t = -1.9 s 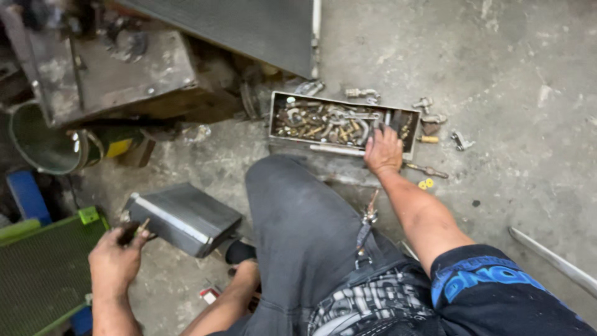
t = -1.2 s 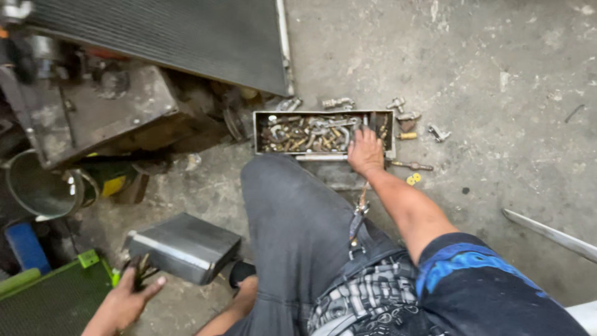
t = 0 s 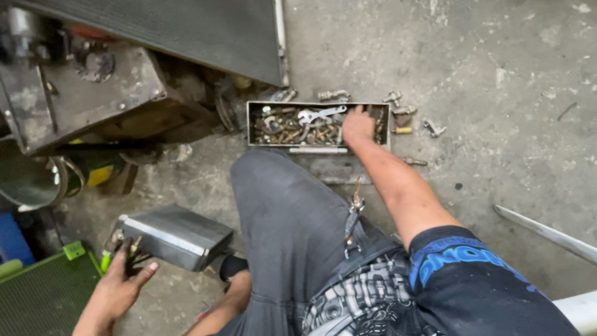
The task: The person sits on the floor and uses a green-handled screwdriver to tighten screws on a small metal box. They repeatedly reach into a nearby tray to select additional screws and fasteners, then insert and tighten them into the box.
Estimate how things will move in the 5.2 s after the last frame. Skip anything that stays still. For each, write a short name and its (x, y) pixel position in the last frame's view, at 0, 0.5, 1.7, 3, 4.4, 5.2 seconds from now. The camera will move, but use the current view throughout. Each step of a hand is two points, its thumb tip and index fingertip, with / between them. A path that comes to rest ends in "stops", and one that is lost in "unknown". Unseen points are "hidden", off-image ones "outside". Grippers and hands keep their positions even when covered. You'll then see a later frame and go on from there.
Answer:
left hand: (154, 265)/(128, 240) (156, 266)/(124, 242) (163, 271)/(126, 248) (167, 260)/(130, 235) (159, 268)/(124, 247) (161, 264)/(127, 240)
right hand: (349, 116)/(352, 112) (347, 119)/(349, 110) (346, 125)/(345, 114) (288, 126)/(282, 119) (316, 131)/(323, 127) (348, 149)/(354, 150)

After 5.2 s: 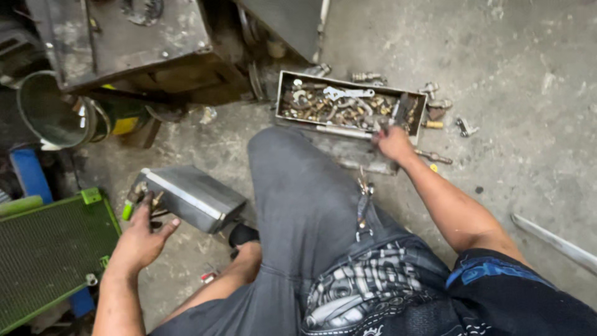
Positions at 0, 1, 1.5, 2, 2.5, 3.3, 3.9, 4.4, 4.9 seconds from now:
small red-handled screwdriver tool: (380, 135) (380, 157) (391, 156) (412, 159) (432, 161) (443, 151) (452, 144) hidden hidden
long thin metal hose fitting: (433, 156) (433, 156) (433, 156) (425, 156) (421, 173) (414, 205) stops
brass cylindrical fitting: (434, 124) (434, 124) (434, 124) (434, 124) (434, 124) (439, 133) (443, 140) (326, 106) (326, 106)
small brass hose fitting: hidden (366, 163) (381, 146) hidden hidden hidden hidden hidden hidden
left hand: (176, 222)/(145, 195) (171, 224)/(147, 198) (167, 216)/(147, 192) (163, 215)/(146, 191) (166, 205)/(152, 192) (162, 217)/(142, 201) (160, 216)/(146, 198) (170, 221)/(146, 196) (171, 217)/(145, 194)
right hand: (371, 138)/(377, 140) (371, 151)/(371, 159) (391, 134)/(383, 150) (426, 162)/(423, 149) (417, 162)/(423, 151) (422, 133)/(426, 127) (429, 141)/(441, 134) (407, 112)/(414, 105) (410, 121)/(417, 100)

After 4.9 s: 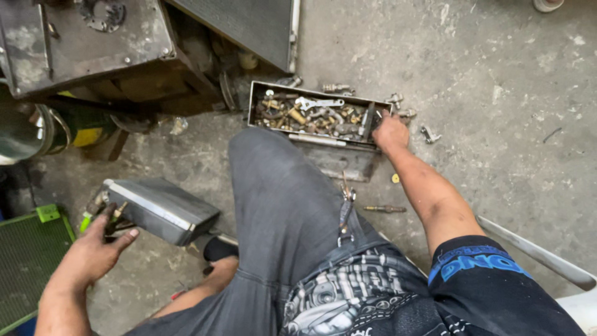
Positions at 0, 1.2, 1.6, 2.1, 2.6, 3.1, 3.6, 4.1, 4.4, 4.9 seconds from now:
small red-handled screwdriver tool: hidden (400, 125) (402, 121) (397, 126) (393, 130) (394, 129) (394, 128) (395, 126) (388, 102) (390, 111)
small brass nut fitting: hidden (387, 129) (389, 121) (385, 128) (382, 135) (381, 130) (381, 125) (380, 119) (375, 105) hidden
right hand: (379, 129)/(384, 110) (384, 127)/(388, 122) (382, 121)/(389, 119) (379, 127)/(379, 125) (376, 134)/(379, 141) (378, 120)/(385, 118) (375, 111)/(378, 115) (379, 110)/(375, 117) (370, 106)/(368, 111) (372, 130)/(380, 129)

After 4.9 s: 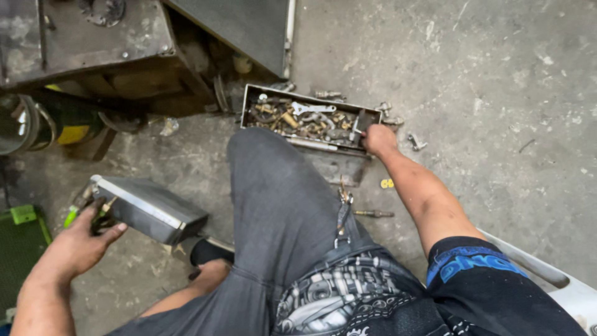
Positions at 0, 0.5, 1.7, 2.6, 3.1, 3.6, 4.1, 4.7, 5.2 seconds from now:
small red-handled screwdriver tool: (377, 120) (378, 129) (354, 146) (307, 131) (285, 124) hidden hidden hidden hidden
left hand: (125, 226)/(100, 204) (122, 227)/(99, 204) (132, 222)/(104, 197) (137, 227)/(101, 199) (139, 245)/(98, 222) (139, 244)/(97, 220) (136, 244)/(92, 220) (133, 241)/(93, 216) (137, 231)/(107, 203)
right hand: (360, 138)/(368, 137) (370, 134)/(376, 129) (347, 144)/(351, 124) (274, 122)/(270, 115) (279, 130)/(282, 117) (283, 126)/(282, 120) (275, 123)/(268, 121) (272, 123)/(257, 119) (272, 120)/(271, 118)

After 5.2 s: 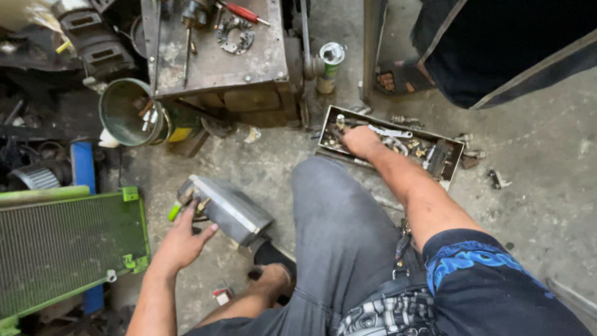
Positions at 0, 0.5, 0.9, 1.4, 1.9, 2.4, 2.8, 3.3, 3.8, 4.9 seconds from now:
gray metal box-shaped evaporator core with green-capped pipes: (227, 208) (227, 208) (226, 208) (228, 208) (228, 209) (229, 209) (235, 204) (257, 202) (265, 186) (262, 172)
small red-handled screwdriver tool: hidden hidden hidden (381, 165) (387, 156) (395, 146) (402, 136) (406, 143) (404, 150) (448, 136)
tarnished brass adapter fitting: hidden hidden (352, 130) (366, 149) (374, 138) (383, 126) (391, 115) (397, 122) (396, 130) (436, 115)
left hand: (215, 228)/(194, 198) (218, 231)/(193, 201) (219, 228)/(194, 197) (216, 223)/(194, 195) (214, 228)/(190, 199) (217, 224)/(194, 198) (226, 205)/(210, 192) (241, 200)/(233, 188) (232, 199)/(230, 193) (242, 139)/(230, 124)
right hand: (344, 140)/(342, 137) (334, 142)/(335, 141) (345, 130)/(349, 138) (377, 144)/(368, 154) (361, 144)/(357, 137) (351, 127)/(351, 129) (402, 113)/(393, 112) (406, 121)/(399, 124) (404, 129)/(400, 130) (445, 114)/(439, 104)

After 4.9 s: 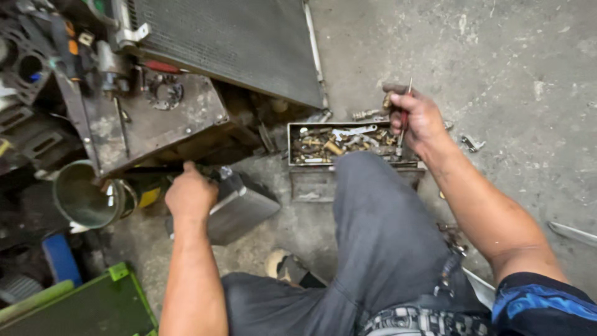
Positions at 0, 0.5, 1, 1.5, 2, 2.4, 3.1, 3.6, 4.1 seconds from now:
gray metal box-shaped evaporator core with green-capped pipes: (235, 209) (240, 196) (228, 202) stops
small red-handled screwdriver tool: (405, 117) (380, 72) (398, 97) (418, 125) (454, 121) (445, 120) (401, 109) (429, 108) (419, 95)
tarnished brass adapter fitting: (387, 100) (366, 84) (378, 98) (404, 125) (437, 123) hidden hidden hidden (405, 109)
left hand: (210, 180)/(193, 169) (227, 156)/(203, 160) (353, 129)/(352, 129) (353, 142)/(353, 141) (358, 136)/(359, 132) (358, 128)/(357, 126) (365, 133)/(361, 135) (355, 128)/(353, 126) (346, 80)/(349, 76)
right hand: (394, 97)/(386, 89) (367, 74)/(363, 68) (385, 89)/(382, 83) (403, 130)/(400, 119) (437, 123)/(438, 114) (429, 124)/(429, 114) (387, 117)/(388, 111) (414, 116)/(419, 105) (402, 100)/(406, 85)

